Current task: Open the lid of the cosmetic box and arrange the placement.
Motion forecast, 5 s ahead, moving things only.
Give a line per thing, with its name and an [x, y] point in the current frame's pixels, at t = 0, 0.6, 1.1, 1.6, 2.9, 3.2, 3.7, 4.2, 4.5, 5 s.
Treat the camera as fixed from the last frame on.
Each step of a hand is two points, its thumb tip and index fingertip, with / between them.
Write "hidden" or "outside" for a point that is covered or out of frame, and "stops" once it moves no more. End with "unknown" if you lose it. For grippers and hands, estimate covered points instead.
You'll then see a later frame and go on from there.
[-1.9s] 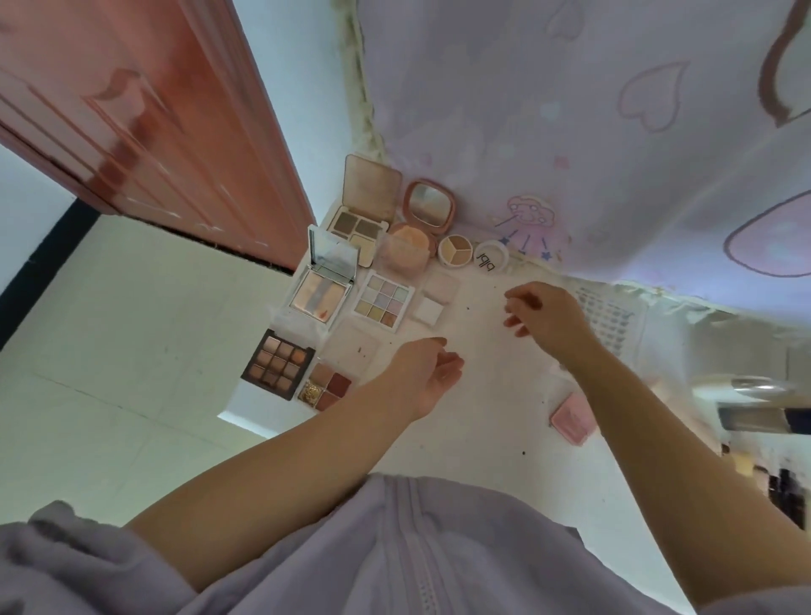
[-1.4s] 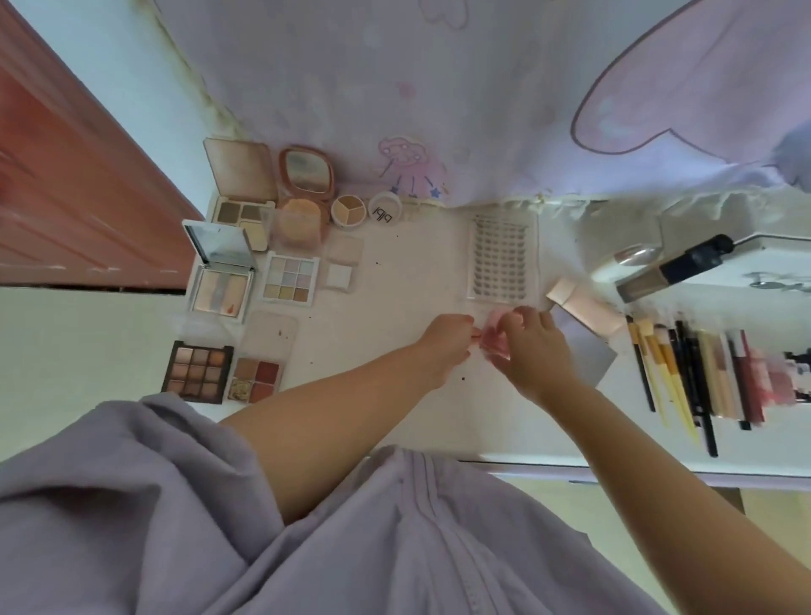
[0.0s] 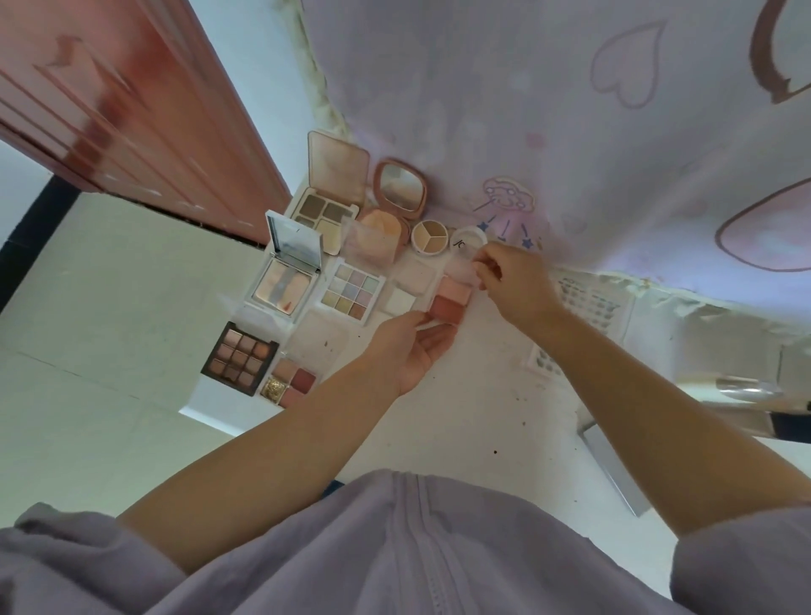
clear false eyelash box: [583, 317] [582, 334] [555, 399] [438, 424] [394, 388] stops
silver powder compact: [615, 469] [615, 469] [615, 469] [615, 469] [618, 454] [626, 463] [567, 475] [531, 442] [538, 481] [570, 490]
left hand: [429, 320]/[439, 320] [571, 336]/[555, 305] [584, 423]/[550, 360] [335, 411]/[357, 383] [522, 426]/[539, 414] [593, 444]/[617, 436] [554, 402]/[587, 455] [534, 423]/[564, 386] [537, 438]/[555, 395] [546, 430]/[571, 406]
right hand: [480, 263]/[476, 267] [618, 314]/[626, 305] [572, 390]/[541, 366] [477, 433]/[451, 412] [621, 464]/[627, 447] [600, 480]/[625, 458] [540, 489]/[570, 418] [564, 429]/[559, 413] [540, 441]/[558, 414] [572, 443]/[561, 400]

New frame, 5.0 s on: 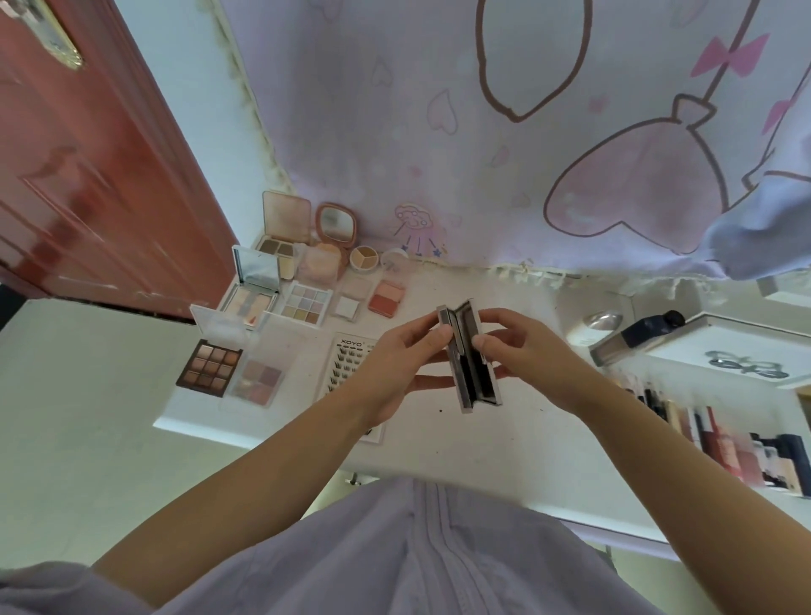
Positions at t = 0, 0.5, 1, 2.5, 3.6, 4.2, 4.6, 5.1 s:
silver powder compact: [469, 356] [447, 315] [440, 279] stops
peach cosmetic tube: [566, 370] [566, 370] [566, 370] [417, 373] [416, 326] stops
peach tube cap: [536, 346] [536, 346] [536, 346] [510, 329] [449, 323] stops
white cosmetic bottle: [587, 332] [587, 332] [587, 332] [587, 332] hidden [528, 317] [502, 314] [488, 332]
shiny silver bottle cap: [604, 322] [604, 322] [604, 322] [604, 322] hidden [561, 301] [533, 307] [537, 312]
left hand: [449, 328]/[466, 316] [426, 330]/[434, 316] [428, 295]/[429, 291] [432, 341]/[442, 356] [496, 324]/[497, 304] [549, 327]/[539, 313] [518, 328]/[502, 306] [502, 309]/[503, 345]
right hand: [469, 335]/[460, 316] [483, 292]/[484, 301] [465, 251]/[462, 253] [509, 325]/[502, 315] [572, 297]/[559, 286] [545, 292]/[538, 295] [518, 285]/[520, 320] [535, 321]/[523, 300]

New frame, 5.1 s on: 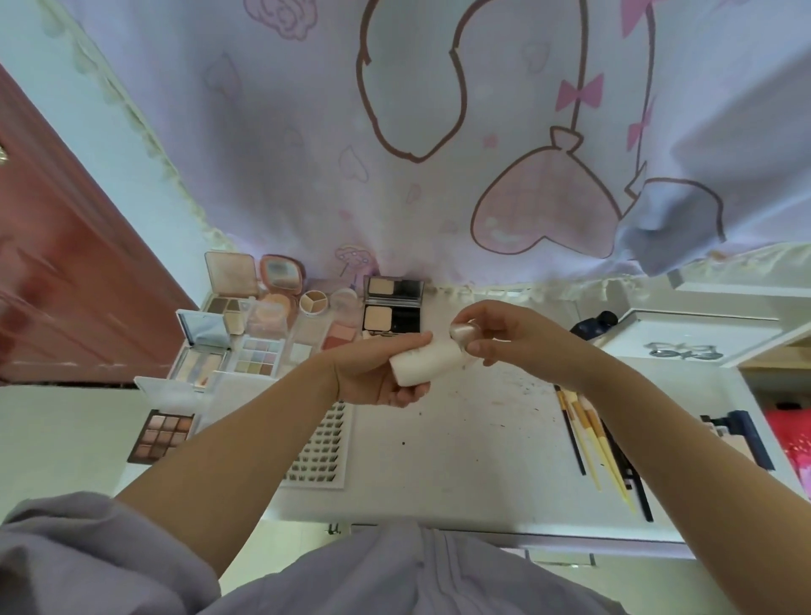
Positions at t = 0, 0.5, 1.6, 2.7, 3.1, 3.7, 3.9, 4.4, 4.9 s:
white cosmetic bottle: [427, 361] [450, 355] [444, 297] stops
shiny silver bottle cap: [465, 336] [487, 338] [465, 310] stops
glass foundation pump bottle: hidden hidden hidden [502, 366] [426, 366] [456, 342] [453, 327] [455, 317] [456, 318]
square black cap: [587, 330] [587, 330] [587, 330] [538, 353] [576, 342] [507, 352] [489, 336] [477, 328] [477, 328]
left hand: [433, 338]/[441, 372] [453, 338]/[458, 363] [442, 313]/[430, 292] [538, 371]/[517, 362] [451, 381]/[428, 377] [470, 343]/[464, 333] [466, 328]/[455, 315] [478, 313]/[451, 298] [586, 356]/[575, 332]
right hand: [465, 346]/[451, 327] [479, 321]/[467, 345] [482, 312]/[481, 306] [526, 370]/[531, 360] [555, 348]/[557, 342] [509, 355]/[511, 341] [491, 341]/[491, 328] [533, 315]/[525, 301] [590, 331]/[594, 332]

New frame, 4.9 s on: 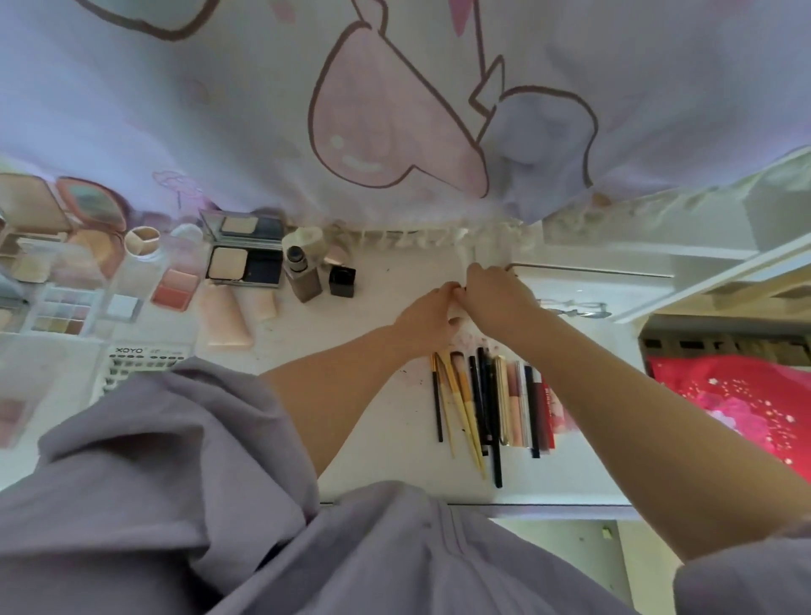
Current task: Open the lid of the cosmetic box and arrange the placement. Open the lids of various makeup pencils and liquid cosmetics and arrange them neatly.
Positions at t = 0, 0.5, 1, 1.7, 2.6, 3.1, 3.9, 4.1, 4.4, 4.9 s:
beige foundation bottle: [454, 311] [389, 292] [256, 327] [200, 361] [191, 377] [229, 355] [394, 278] [387, 263] stops
black cap with applicator wand: [455, 277] [417, 277] [296, 305] [237, 344] [288, 328] [357, 308] [433, 286] [427, 270] stops
left hand: [462, 315]/[458, 285] [417, 310]/[399, 290] [290, 352]/[284, 327] [235, 390]/[231, 362] [236, 405]/[225, 376] [264, 380]/[258, 352] [408, 281]/[399, 271] [398, 264]/[388, 252] [402, 274]/[370, 250] [435, 374]/[427, 386]
right hand: [466, 286]/[474, 287] [413, 234]/[431, 277] [288, 274]/[321, 317] [240, 341]/[236, 331] [291, 309]/[284, 315] [362, 298]/[354, 304] [427, 298]/[431, 284] [423, 276]/[426, 265] [423, 286]/[433, 265] [451, 394]/[454, 395]

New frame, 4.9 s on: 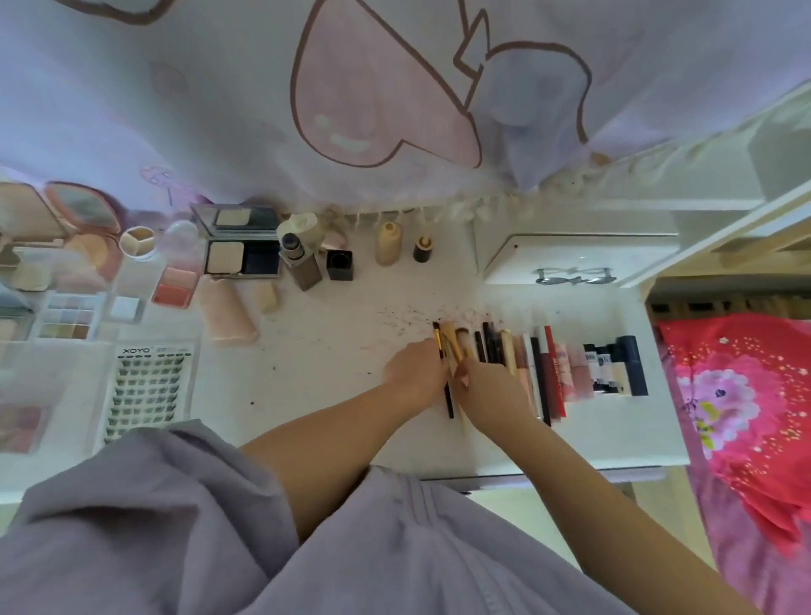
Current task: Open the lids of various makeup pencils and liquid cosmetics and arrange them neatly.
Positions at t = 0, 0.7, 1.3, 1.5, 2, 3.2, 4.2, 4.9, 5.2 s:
black-handled makeup brush: [444, 370] [295, 388] [206, 411] [215, 397] stops
thin yellow makeup brush: [456, 378] [335, 376] [224, 409] [230, 407] [247, 403] stops
yellow brush with pale bristles: [454, 345] [454, 345] [454, 345] [454, 345] [465, 368] hidden [258, 400] stops
yellow brush with brown bristles: [466, 345] [466, 345] [466, 345] [466, 345] [477, 379] [300, 395] stops
slim black makeup pencil: [480, 347] [480, 347] [480, 347] [480, 347] [480, 347] [480, 347] [434, 354] [395, 383] [381, 372]
left hand: [441, 352]/[434, 365] [293, 388]/[288, 392] [230, 377]/[213, 382] [303, 356]/[291, 357] [458, 340]/[453, 347] [294, 357]/[276, 352] [431, 356]/[424, 355] [394, 380]/[392, 384] [390, 373]/[379, 383]
right hand: [458, 371]/[461, 372] [348, 386]/[358, 391] [264, 384]/[277, 396] [349, 359]/[353, 373] [483, 344]/[483, 344] [316, 351]/[339, 358] [435, 334]/[442, 356] [393, 376]/[394, 407] [425, 360]/[421, 385]

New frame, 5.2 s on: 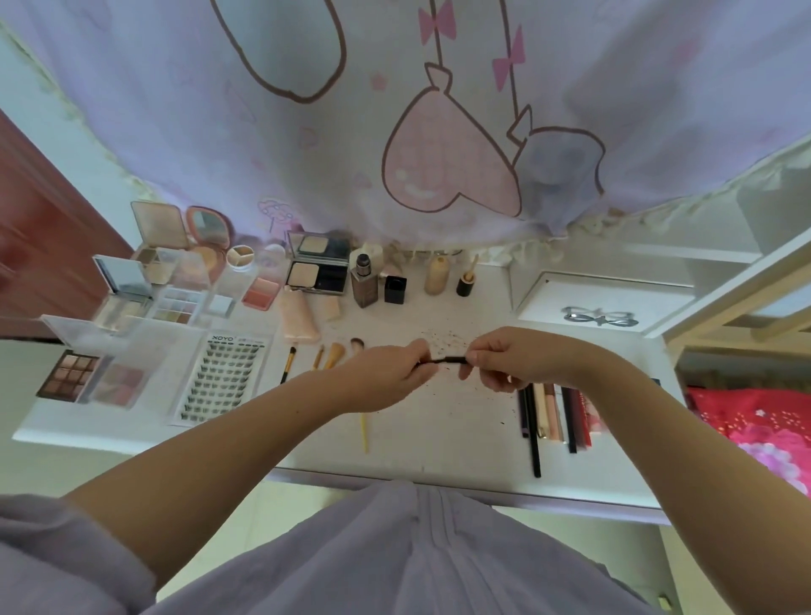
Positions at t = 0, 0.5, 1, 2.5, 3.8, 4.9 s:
slim black makeup pencil: [428, 361] [385, 396] [357, 399] [380, 372] stops
black pencil cap: [460, 360] [413, 379] [385, 383] [385, 383] [385, 383] hidden
dark makeup pencil: [523, 413] [523, 413] [523, 413] [433, 382] [419, 386] [419, 386]
long black makeup pencil: [532, 429] [532, 429] [532, 429] [532, 429] [532, 429] [454, 384]
left hand: [436, 363]/[424, 373] [389, 366]/[378, 389] [377, 359]/[355, 370] [430, 380]/[424, 388] [456, 347]/[443, 354] [456, 383]/[450, 399]
right hand: [466, 354]/[461, 376] [414, 375]/[423, 399] [394, 366]/[410, 388] [434, 378]/[431, 400] [501, 345]/[510, 353] [458, 382]/[455, 400]

